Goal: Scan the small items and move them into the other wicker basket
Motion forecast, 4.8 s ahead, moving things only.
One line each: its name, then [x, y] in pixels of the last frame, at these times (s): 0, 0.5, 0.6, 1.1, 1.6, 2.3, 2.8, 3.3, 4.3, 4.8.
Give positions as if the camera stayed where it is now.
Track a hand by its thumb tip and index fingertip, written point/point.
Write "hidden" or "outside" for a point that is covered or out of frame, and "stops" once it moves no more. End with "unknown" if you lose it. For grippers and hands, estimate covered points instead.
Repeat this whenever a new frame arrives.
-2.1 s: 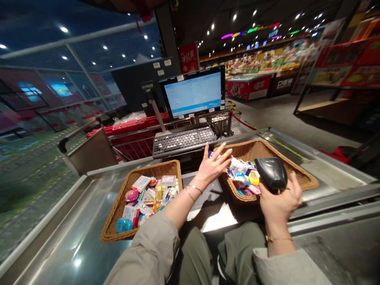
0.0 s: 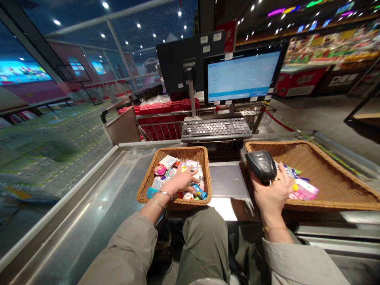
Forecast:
black handheld barcode scanner: [262, 166] [260, 166] [260, 167] [260, 167] [261, 167] [262, 168] [262, 168] [262, 168] [262, 168] [253, 169]
small blue tube: [200, 192] [199, 180] [192, 174] [185, 180] [184, 181] [187, 175] [189, 169] [189, 183] [198, 164] [212, 155]
left hand: [197, 194]/[201, 184] [199, 187]/[200, 181] [194, 182]/[196, 175] [181, 182]/[182, 175] [184, 184]/[186, 174] [196, 180]/[196, 174] [191, 173]/[189, 165] [184, 184]/[187, 180] [187, 167]/[193, 158] [202, 159]/[207, 150]
right hand: [252, 172]/[262, 168] [251, 172]/[261, 168] [251, 172]/[261, 169] [251, 173]/[261, 169] [252, 173]/[261, 170] [253, 173]/[263, 170] [252, 173]/[263, 171] [253, 174]/[263, 170] [253, 174]/[261, 172] [250, 178]/[254, 171]

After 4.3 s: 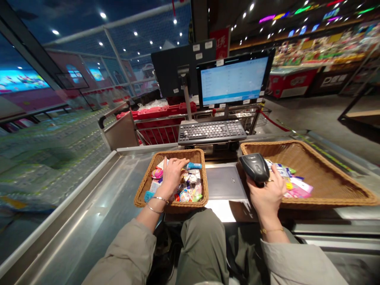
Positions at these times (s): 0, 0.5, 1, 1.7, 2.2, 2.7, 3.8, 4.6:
black handheld barcode scanner: [255, 169] [247, 169] [241, 171] [237, 172] [238, 173] [249, 172] [314, 177] hidden
small blue tube: [194, 166] [206, 157] [214, 158] [217, 157] [219, 156] [222, 154] [266, 163] [262, 155]
left hand: [184, 170]/[190, 161] [198, 161]/[203, 153] [207, 160]/[212, 155] [211, 160]/[214, 154] [212, 159]/[216, 153] [216, 157]/[220, 152] [258, 160]/[268, 154] [254, 168]/[257, 156]
right hand: [247, 175]/[255, 172] [244, 178]/[248, 171] [243, 180]/[243, 170] [240, 182]/[240, 175] [240, 181]/[240, 174] [250, 181]/[251, 170] [296, 181]/[318, 178] unknown

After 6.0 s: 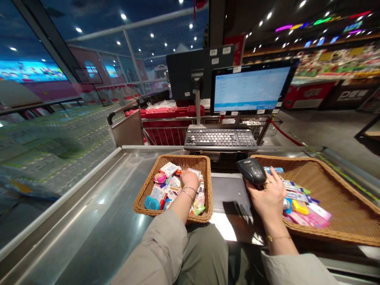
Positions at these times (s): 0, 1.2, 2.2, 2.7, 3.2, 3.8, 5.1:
black handheld barcode scanner: [252, 172] [246, 174] [237, 178] [238, 179] [238, 179] [260, 179] [341, 192]
flat white and lilac packet: [194, 173] [202, 161] [216, 164] [217, 163] [219, 163] [231, 163] [289, 181]
left hand: [203, 179]/[190, 174] [197, 172]/[198, 156] [207, 171]/[215, 158] [208, 170]/[215, 158] [208, 170]/[216, 157] [218, 172]/[228, 156] [275, 185]/[277, 168]
right hand: [248, 179]/[254, 173] [246, 183]/[249, 174] [242, 188]/[241, 181] [241, 188]/[241, 181] [242, 188]/[242, 180] [258, 189]/[263, 178] [327, 197]/[342, 195]

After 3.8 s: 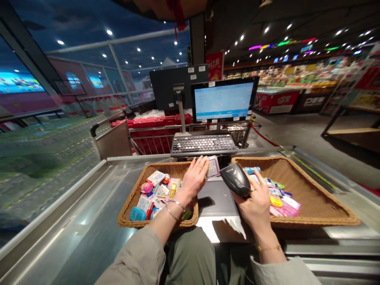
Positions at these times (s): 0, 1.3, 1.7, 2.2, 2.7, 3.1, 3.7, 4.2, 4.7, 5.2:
black handheld barcode scanner: [236, 179] [298, 183] [287, 181] [256, 176] [232, 173] [229, 176] stops
flat white and lilac packet: [213, 166] [263, 179] stops
left hand: [202, 176]/[209, 160] [252, 184]/[252, 167] [237, 188]/[234, 169] [200, 185]/[199, 169] [179, 185]/[178, 172] [185, 199]/[185, 192] [188, 202]/[190, 204] [178, 201]/[180, 192] [172, 195]/[172, 194] [172, 206]/[170, 205]
right hand: [235, 188]/[238, 177] [289, 189]/[300, 186] [277, 188]/[286, 185] [250, 184]/[257, 177] [230, 182]/[232, 175] [227, 185]/[230, 177] stops

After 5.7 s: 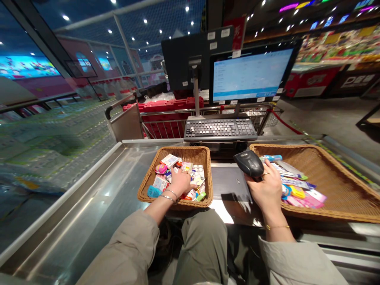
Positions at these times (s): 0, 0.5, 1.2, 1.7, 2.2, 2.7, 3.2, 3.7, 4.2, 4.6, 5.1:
black handheld barcode scanner: [249, 164] [251, 165] [250, 165] [250, 166] [247, 166] [242, 167] [241, 168] [242, 168] [254, 166] [272, 166] [314, 173]
small clear packet with pale looped contents: [194, 184] [196, 183] [195, 180] [196, 179] [198, 157] [215, 152] [222, 151] [224, 150] [228, 149] [239, 150] [261, 156]
left hand: [198, 185]/[191, 180] [195, 187]/[190, 181] [193, 184]/[189, 180] [189, 179]/[189, 179] [190, 161]/[193, 154] [209, 155]/[211, 148] [217, 155]/[217, 147] [217, 154]/[218, 146] [222, 152]/[223, 144] [233, 152]/[233, 144] [250, 157]/[254, 149]
right hand: [247, 173]/[250, 165] [248, 173]/[252, 165] [247, 174]/[251, 166] [249, 175]/[252, 166] [246, 175]/[248, 167] [244, 177]/[245, 166] [244, 177]/[244, 168] [244, 177]/[244, 168] [254, 175]/[257, 167] [268, 175]/[275, 165] [299, 179]/[314, 176]

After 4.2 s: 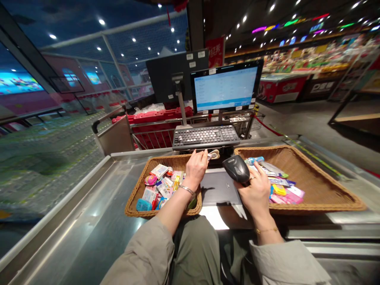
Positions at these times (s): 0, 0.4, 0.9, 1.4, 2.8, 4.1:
black handheld barcode scanner: [236, 169] [252, 169] [286, 171] [298, 174] [248, 171] [244, 172]
small clear packet with pale looped contents: [213, 155] [222, 155] [242, 160] [265, 164] hidden hidden
left hand: [208, 159]/[208, 151] [217, 158]/[217, 150] [233, 161]/[235, 153] [251, 163]/[258, 155] [179, 187]/[182, 173] [160, 185]/[161, 185]
right hand: [237, 178]/[239, 170] [249, 177]/[254, 167] [275, 178]/[287, 174] [283, 179]/[303, 175] [244, 179]/[250, 172] [240, 179]/[246, 172]

